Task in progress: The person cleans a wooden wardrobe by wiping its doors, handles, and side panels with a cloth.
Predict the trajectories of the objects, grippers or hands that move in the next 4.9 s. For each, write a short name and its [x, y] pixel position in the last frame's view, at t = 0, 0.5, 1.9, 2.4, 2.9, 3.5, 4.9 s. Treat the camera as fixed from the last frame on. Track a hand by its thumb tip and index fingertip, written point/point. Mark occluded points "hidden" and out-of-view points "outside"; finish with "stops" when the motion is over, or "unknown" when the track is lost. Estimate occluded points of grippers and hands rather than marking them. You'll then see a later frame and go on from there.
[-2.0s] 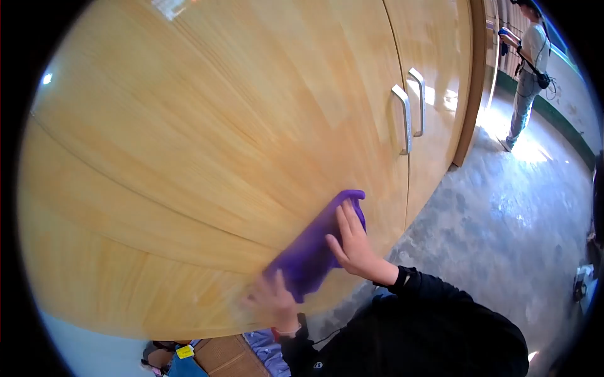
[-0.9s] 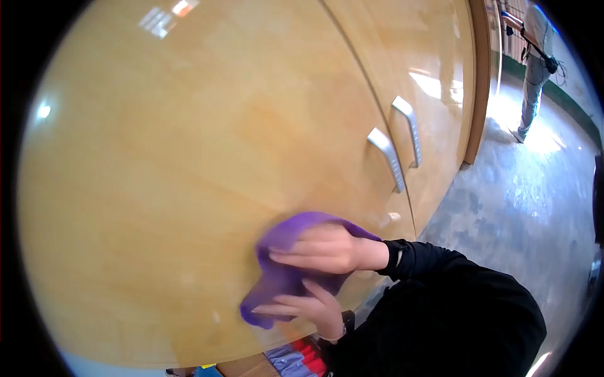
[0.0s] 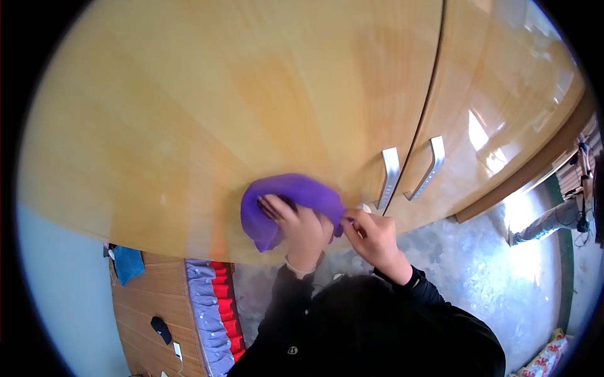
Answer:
purple cloth: [291, 195] [314, 204] [290, 230] [293, 234] [320, 239] [298, 238] [185, 241]
left hand: [325, 202]/[287, 182] [306, 221]/[298, 207] [299, 229]/[264, 226] [305, 230]/[286, 225] [331, 236]/[323, 230] [295, 244]/[287, 241] [190, 248]/[180, 249]
right hand: [348, 225]/[346, 217] [367, 186]/[375, 175] [302, 241]/[290, 241] [299, 237]/[289, 236] [321, 240]/[318, 237] [326, 247]/[321, 242] [179, 247]/[168, 230]

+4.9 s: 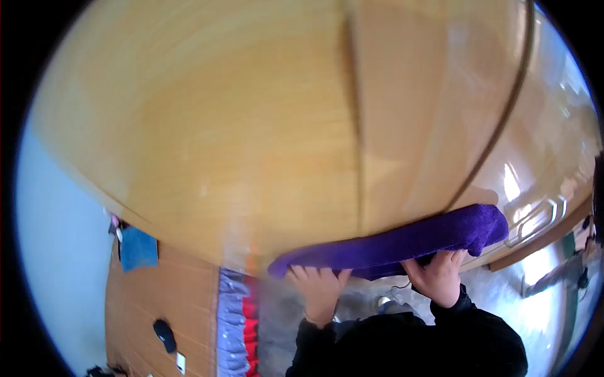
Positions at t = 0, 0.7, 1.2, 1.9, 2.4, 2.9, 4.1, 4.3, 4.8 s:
purple cloth: [392, 247] [295, 276] [243, 267] [256, 272] [199, 229] [256, 252] [262, 265] [260, 262] [362, 262]
left hand: [351, 261]/[321, 261] [276, 285]/[262, 278] [228, 268]/[193, 260] [235, 272]/[237, 258] [191, 240]/[185, 208] [228, 247]/[228, 223] [240, 261]/[246, 246] [227, 264]/[227, 243] [346, 261]/[333, 244]
right hand: [397, 257]/[430, 220] [302, 278]/[304, 269] [269, 275]/[272, 266] [267, 278]/[265, 269] [207, 243]/[217, 227] [281, 273]/[288, 259] [261, 269]/[263, 259] [283, 266]/[284, 257] [386, 255]/[404, 240]

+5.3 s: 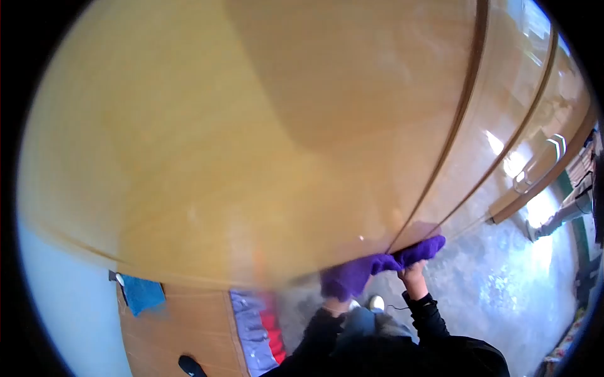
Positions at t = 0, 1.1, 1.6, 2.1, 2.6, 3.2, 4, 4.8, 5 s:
purple cloth: [379, 264] [407, 256] [526, 178] [500, 201] [435, 239] [436, 244] [515, 197] [542, 155] [535, 169]
left hand: [370, 270]/[357, 266] [375, 282]/[347, 266] [507, 202]/[499, 192] [483, 219]/[478, 214] [407, 257]/[392, 259] [417, 262]/[392, 261] [522, 203]/[513, 198] [539, 161]/[540, 151] [531, 177]/[530, 168]
right hand: [400, 258]/[407, 240] [460, 234]/[473, 229] [547, 160]/[553, 151] [514, 191]/[527, 174] [460, 234]/[462, 221] [461, 238]/[461, 232] [522, 196]/[522, 191] [543, 154]/[541, 146] [542, 165]/[540, 158]

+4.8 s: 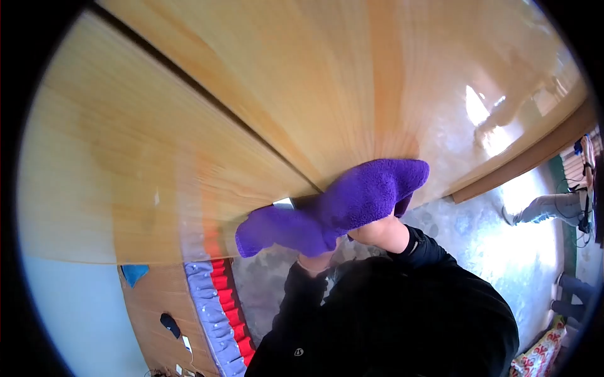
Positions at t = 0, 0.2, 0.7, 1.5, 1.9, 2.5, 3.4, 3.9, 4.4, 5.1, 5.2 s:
purple cloth: [330, 210] [322, 228] [326, 241] [363, 227] [298, 249] [225, 266] [316, 252] [329, 285] [304, 259] [326, 256] [327, 260]
left hand: [337, 214]/[324, 203] [337, 228]/[328, 217] [336, 238]/[330, 230] [334, 249]/[334, 247] [279, 265]/[276, 265] [215, 275]/[208, 273] [311, 262]/[291, 251] [321, 263]/[297, 256] [318, 270]/[312, 263] [340, 261]/[336, 255] [339, 260]/[334, 256]
right hand: [330, 211]/[327, 194] [330, 227]/[324, 216] [338, 241]/[330, 233] [401, 222]/[399, 213] [340, 252]/[339, 246] [251, 273]/[245, 268] [372, 239]/[375, 229] [342, 262]/[343, 247] [324, 258]/[325, 255] [340, 254]/[344, 250] [343, 256]/[344, 252]

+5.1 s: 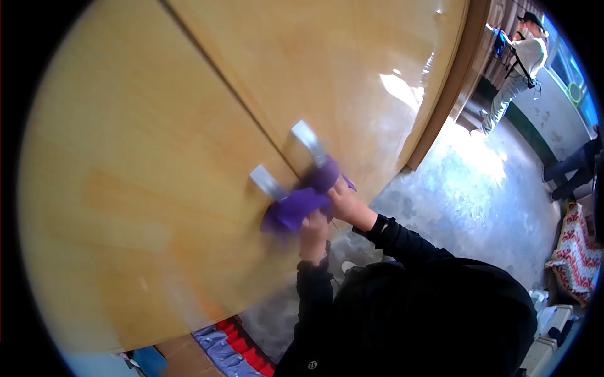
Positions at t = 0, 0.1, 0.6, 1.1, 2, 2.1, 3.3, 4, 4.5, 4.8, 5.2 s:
purple cloth: [304, 200] [308, 208] [332, 191] [363, 149] [366, 84] [358, 91] [434, 54] [395, 84] [386, 89] [394, 90] [425, 94]
left hand: [319, 202]/[311, 194] [319, 207]/[312, 201] [343, 188]/[322, 196] [371, 150]/[359, 148] [354, 121]/[325, 114] [355, 135]/[326, 138] [426, 66]/[419, 60] [364, 124]/[352, 116] [385, 129]/[375, 122] [397, 118]/[392, 114] [418, 117]/[412, 116]
right hand: [316, 195]/[314, 179] [320, 200]/[316, 187] [353, 183]/[346, 171] [387, 146]/[379, 132] [368, 58]/[386, 28] [363, 83]/[364, 57] [439, 44]/[440, 33] [402, 63]/[400, 49] [400, 79]/[395, 75] [401, 82]/[394, 79] [431, 79]/[427, 75]

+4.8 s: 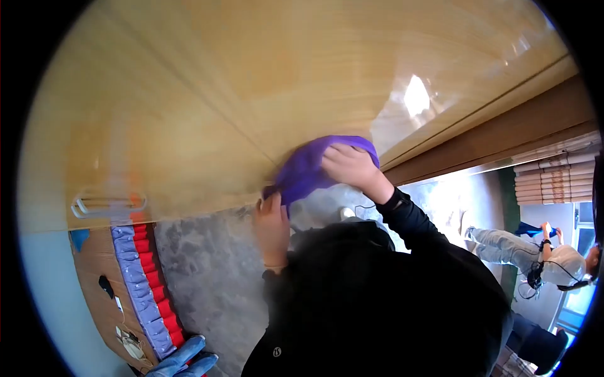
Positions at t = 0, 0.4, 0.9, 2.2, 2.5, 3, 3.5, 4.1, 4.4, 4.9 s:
purple cloth: [311, 165] [333, 222] [233, 295] [102, 264] [93, 250] [124, 245] [137, 244] [137, 283] [123, 285] [123, 280]
left hand: [283, 206]/[280, 194] [291, 241]/[287, 230] [225, 306]/[217, 299] [88, 270]/[86, 256] [98, 259]/[90, 253] [125, 254]/[117, 256] [137, 256]/[130, 251] [125, 289]/[126, 280] [112, 281]/[118, 274] [112, 267]/[119, 262]
right hand: [328, 163]/[312, 155] [371, 211]/[364, 203] [230, 290]/[237, 296] [114, 275]/[104, 262] [100, 246]/[90, 246] [132, 240]/[126, 235] [147, 239]/[142, 235] [150, 276]/[147, 268] [138, 276]/[138, 268] [118, 285]/[119, 280]

